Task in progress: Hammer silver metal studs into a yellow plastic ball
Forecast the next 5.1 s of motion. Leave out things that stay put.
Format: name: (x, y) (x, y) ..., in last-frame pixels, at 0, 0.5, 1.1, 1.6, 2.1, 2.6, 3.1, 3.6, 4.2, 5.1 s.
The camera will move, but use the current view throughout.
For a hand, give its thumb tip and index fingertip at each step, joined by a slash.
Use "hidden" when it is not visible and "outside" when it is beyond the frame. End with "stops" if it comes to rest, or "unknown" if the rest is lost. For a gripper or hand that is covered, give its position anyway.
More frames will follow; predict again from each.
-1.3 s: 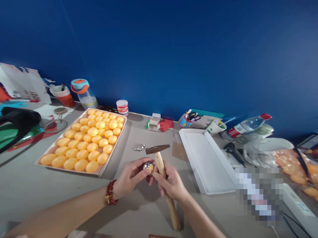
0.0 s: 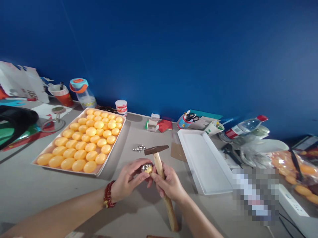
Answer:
wooden-handled hammer: (161, 173) (161, 172) (161, 172) (164, 171) (156, 166) (155, 167) (155, 166) (156, 165) (160, 162) (158, 165)
yellow ball with silver studs: (147, 169) (146, 170) (147, 172) (148, 171) (137, 161) (137, 160) (138, 160) stops
left hand: (146, 173)/(150, 163) (146, 176)/(150, 163) (147, 177)/(151, 165) (147, 175)/(151, 165) (137, 153)/(141, 157) (136, 151)/(142, 158) (137, 152)/(142, 157) (138, 153)/(143, 156) (142, 162)/(144, 152) (144, 164)/(144, 152)
right hand: (151, 172)/(155, 174) (151, 173)/(154, 174) (152, 176)/(154, 175) (154, 174)/(157, 174) (155, 173)/(155, 178) (154, 174)/(155, 178) (155, 173)/(156, 178) (156, 171)/(158, 176) (159, 169)/(162, 176) (158, 171)/(159, 175)

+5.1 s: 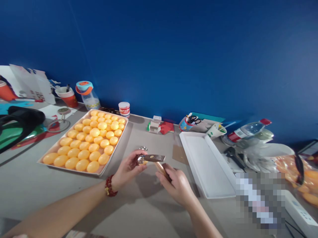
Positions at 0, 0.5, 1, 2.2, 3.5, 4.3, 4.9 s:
wooden-handled hammer: (160, 167) (157, 169) (156, 170) (163, 159) (163, 173) (163, 175) (167, 174)
yellow ball with silver studs: (142, 160) (140, 161) (141, 158) hidden (144, 169) (148, 168) (149, 170)
left hand: (146, 165)/(146, 154) (146, 166)/(144, 156) (140, 160)/(144, 155) (141, 156)/(143, 158) (152, 169)/(148, 170) (146, 162)/(149, 162) (151, 176)/(154, 162)
right hand: (160, 173)/(161, 177) (158, 175)/(158, 177) (158, 176)/(159, 178) (163, 166)/(167, 172) (154, 176)/(155, 174) (155, 174)/(157, 177) (159, 168)/(160, 172)

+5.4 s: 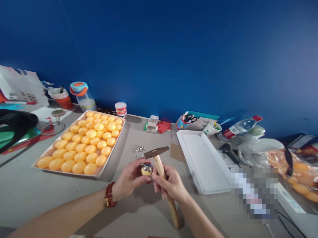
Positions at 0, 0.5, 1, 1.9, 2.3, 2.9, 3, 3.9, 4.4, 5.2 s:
wooden-handled hammer: (162, 173) (162, 173) (162, 174) (161, 173) (161, 174) (165, 172) (165, 168) (158, 168) stops
yellow ball with silver studs: (147, 170) (147, 169) (146, 171) (146, 172) (147, 172) (146, 171) (144, 166) (139, 159) stops
left hand: (150, 178)/(150, 163) (150, 178)/(150, 163) (149, 178)/(151, 164) (150, 180)/(150, 166) (150, 179)/(150, 165) (150, 179)/(149, 165) (148, 173)/(148, 163) (143, 164)/(142, 154) stops
right hand: (153, 175)/(155, 177) (153, 174)/(155, 177) (152, 174)/(155, 177) (152, 176)/(154, 177) (152, 176)/(155, 177) (155, 175)/(159, 176) (159, 172)/(160, 176) stops

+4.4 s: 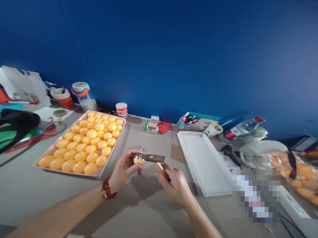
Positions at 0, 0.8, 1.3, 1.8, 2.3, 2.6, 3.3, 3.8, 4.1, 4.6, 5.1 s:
wooden-handled hammer: (160, 167) (159, 167) (162, 166) (162, 166) (157, 169) (164, 164) (164, 160) (157, 169) (158, 170) (166, 175) (165, 175)
yellow ball with silver studs: (139, 159) (139, 159) (139, 158) (137, 158) (139, 158) (134, 153) hidden hidden hidden (148, 165) (150, 167)
left hand: (144, 164)/(141, 154) (144, 164)/(141, 153) (141, 160)/(143, 153) (138, 160)/(142, 153) (142, 161)/(143, 153) (137, 153)/(141, 146) (142, 160)/(143, 163) (150, 168)/(149, 170) (152, 170)/(150, 174) (147, 166)/(154, 158) (150, 171)/(154, 162)
right hand: (158, 173)/(158, 176) (158, 173)/(159, 177) (160, 172)/(162, 177) (160, 172)/(162, 177) (157, 175)/(159, 178) (162, 170)/(163, 175) (162, 166)/(165, 172) (154, 175)/(154, 173) (154, 175)/(155, 174) (156, 172)/(158, 176) (156, 171)/(158, 177)

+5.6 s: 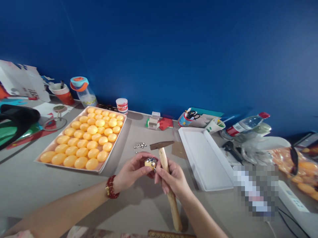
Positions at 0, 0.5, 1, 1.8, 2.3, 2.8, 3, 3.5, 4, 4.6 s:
wooden-handled hammer: (166, 171) (166, 170) (165, 171) (164, 172) (165, 172) (164, 172) (165, 172) (170, 169) (165, 162) (161, 163)
yellow ball with silver studs: (151, 163) (151, 164) (150, 164) (150, 164) (150, 164) (150, 165) (150, 165) (147, 164) (142, 159) (141, 158)
left hand: (151, 168)/(154, 158) (151, 169)/(154, 158) (151, 169)/(153, 158) (151, 170)/(154, 159) (151, 170)/(154, 159) (151, 170)/(154, 160) (152, 170)/(154, 160) (148, 166)/(151, 159) (145, 162)/(147, 155) (143, 161)/(147, 151)

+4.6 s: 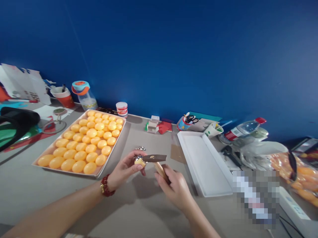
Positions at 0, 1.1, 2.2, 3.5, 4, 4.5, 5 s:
wooden-handled hammer: (160, 168) (162, 167) (162, 166) (162, 177) stops
yellow ball with silver studs: (140, 163) (141, 159) (136, 161) (144, 176) (145, 180) (143, 181) (143, 182)
left hand: (142, 166)/(146, 155) (138, 156)/(146, 152) (142, 162)/(144, 159) (145, 184)/(153, 161) (145, 188)/(148, 176) (146, 189)/(147, 178) (145, 187)/(146, 181)
right hand: (159, 175)/(160, 178) (159, 174)/(161, 178) (159, 171)/(161, 175) (150, 176)/(154, 172) (151, 179)/(155, 175) stops

